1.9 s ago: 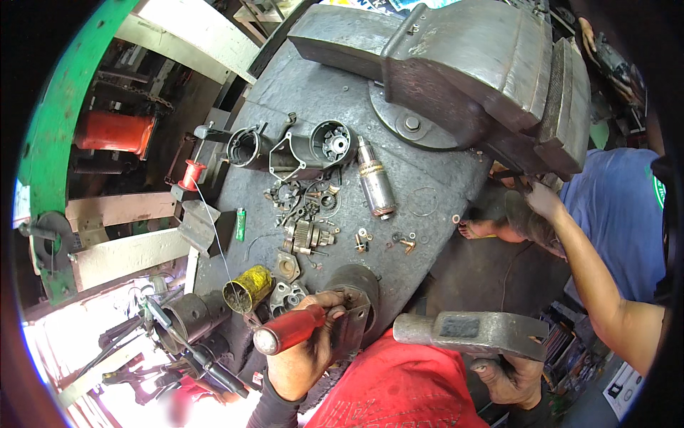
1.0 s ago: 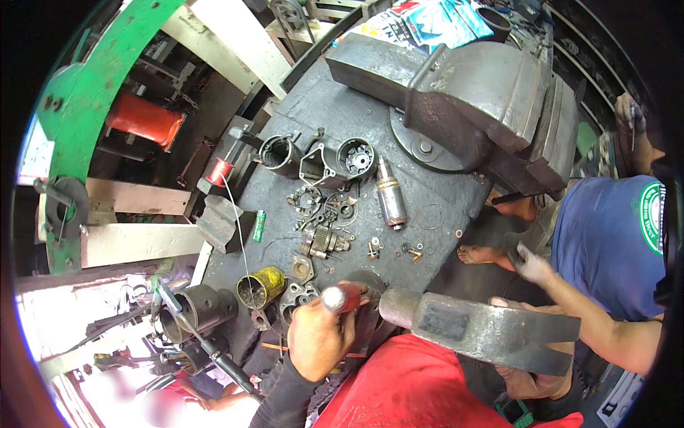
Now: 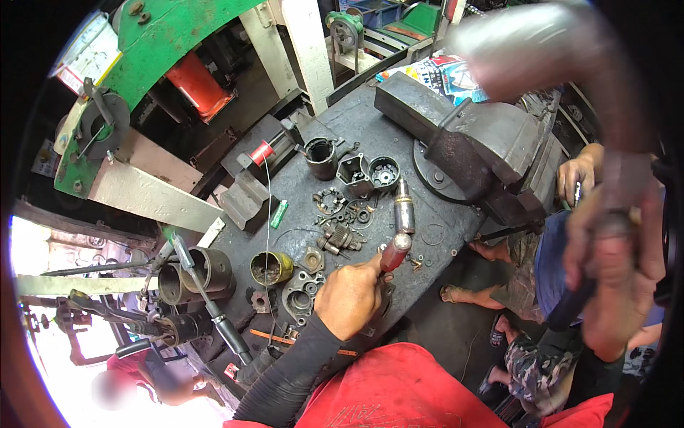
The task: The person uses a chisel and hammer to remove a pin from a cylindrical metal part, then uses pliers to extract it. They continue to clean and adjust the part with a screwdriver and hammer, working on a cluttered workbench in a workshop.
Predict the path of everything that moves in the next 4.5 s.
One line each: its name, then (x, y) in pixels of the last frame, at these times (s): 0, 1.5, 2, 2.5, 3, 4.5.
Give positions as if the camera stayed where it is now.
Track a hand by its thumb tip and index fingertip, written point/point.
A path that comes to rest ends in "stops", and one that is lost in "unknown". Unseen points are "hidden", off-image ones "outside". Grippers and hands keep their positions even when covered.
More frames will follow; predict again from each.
steel claw hammer: (582, 118) (471, 299) (491, 264) (485, 208) (463, 234) (456, 334)
red-handled screwdriver: (393, 257) (339, 293) (358, 288) (384, 265) (383, 273) (350, 284)
left hand: (381, 278)/(384, 260) (367, 291)/(374, 280) (366, 293)/(377, 277) (378, 282)/(383, 268) (371, 284)/(376, 272) (364, 292)/(369, 283)
right hand: (546, 257)/(551, 170) (469, 324)/(472, 298) (492, 300)/(489, 276) (509, 265)/(496, 213) (480, 282)/(468, 225) (452, 355)/(452, 334)

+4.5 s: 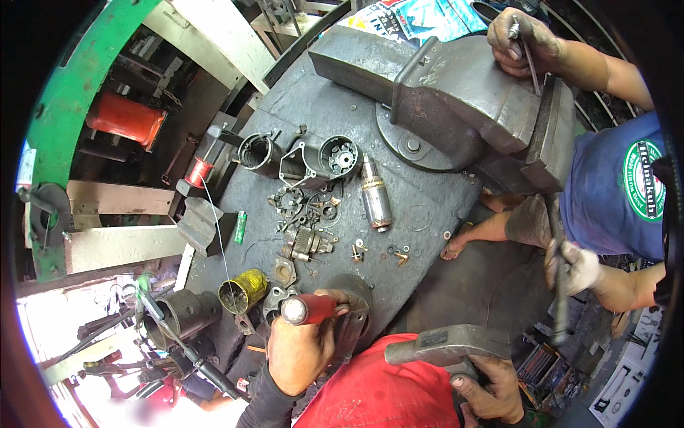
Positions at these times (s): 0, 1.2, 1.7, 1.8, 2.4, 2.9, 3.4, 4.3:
steel claw hammer: (457, 353) outside hidden outside (411, 411) (438, 378) (429, 357) (434, 201)
red-handled screwdriver: (315, 308) (362, 245) (361, 242) (360, 243) (360, 257) (299, 263) (233, 312) (252, 248)
left hand: (335, 315)/(338, 304) (357, 275)/(353, 264) (364, 274)/(353, 264) (363, 274)/(352, 264) (356, 278)/(351, 269) (326, 284)/(323, 274) (289, 301)/(289, 295) (307, 274)/(304, 269)
right hand: (450, 383)/(453, 351) outside/(559, 274) outside/(567, 355) outside/(562, 325) (459, 374)/(469, 282) (430, 401)/(436, 378) (421, 373)/(425, 359) (430, 235)/(433, 206)

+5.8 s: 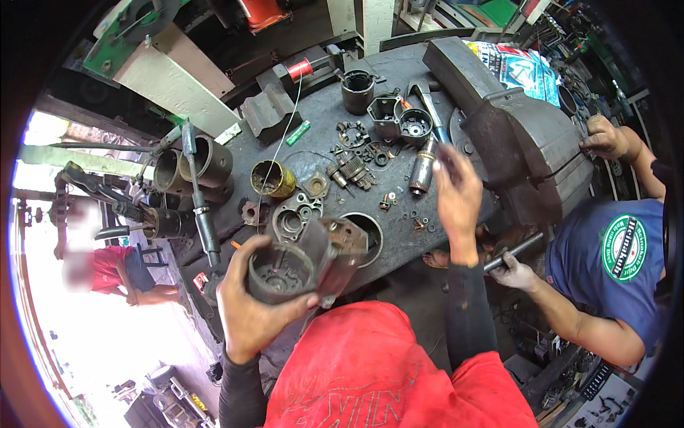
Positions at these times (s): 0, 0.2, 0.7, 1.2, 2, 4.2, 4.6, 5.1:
cylindrical metal housing with flange: (308, 264) (290, 311) (243, 349) (233, 340) (237, 328) (312, 283) stops
left hand: (317, 297)/(269, 241) (305, 345)/(245, 294) (261, 382)/(213, 330) (247, 359)/(214, 325) (247, 341)/(223, 314) (282, 287)/(303, 291) (265, 306)/(273, 305) (256, 311)/(260, 304)
right hand: (435, 166)/(440, 147) (411, 248)/(415, 227) (385, 296)/(382, 279) (369, 236)/(369, 231) (416, 203)/(418, 195) (391, 286)/(392, 290) (245, 265)/(238, 223) (229, 336)/(204, 294)

